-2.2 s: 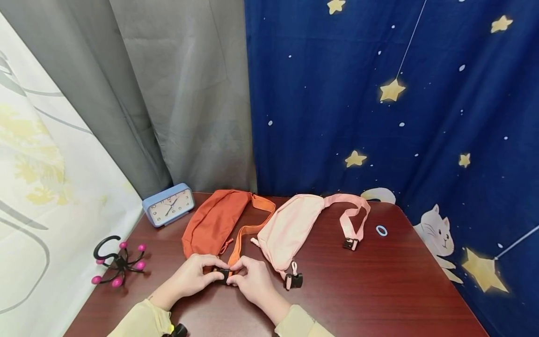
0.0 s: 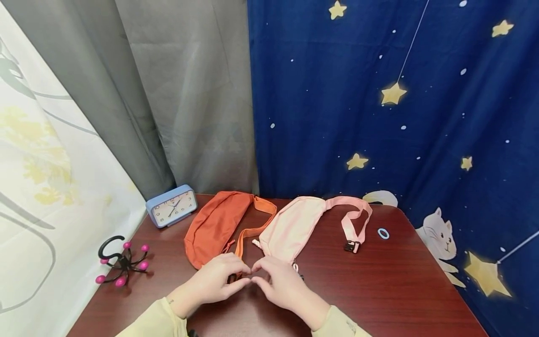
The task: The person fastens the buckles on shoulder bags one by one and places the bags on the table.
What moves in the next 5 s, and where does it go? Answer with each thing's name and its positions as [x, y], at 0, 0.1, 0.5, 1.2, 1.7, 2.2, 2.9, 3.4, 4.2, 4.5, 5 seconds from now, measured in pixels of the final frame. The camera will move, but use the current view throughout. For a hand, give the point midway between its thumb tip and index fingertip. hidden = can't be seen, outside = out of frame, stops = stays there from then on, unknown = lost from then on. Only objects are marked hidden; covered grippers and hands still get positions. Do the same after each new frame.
left hand: [246, 280] [250, 281] [270, 281] [297, 281] stops
right hand: [248, 277] [255, 275] [288, 262] [339, 242] [346, 248] [348, 248] [343, 246] [335, 250] [321, 269] [316, 276] [311, 282]

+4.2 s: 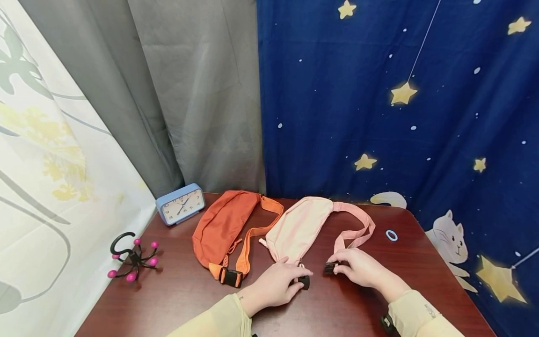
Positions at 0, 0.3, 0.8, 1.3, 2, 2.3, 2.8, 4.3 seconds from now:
right hand: [327, 269] [322, 276] [317, 282] [312, 283] [309, 281] stops

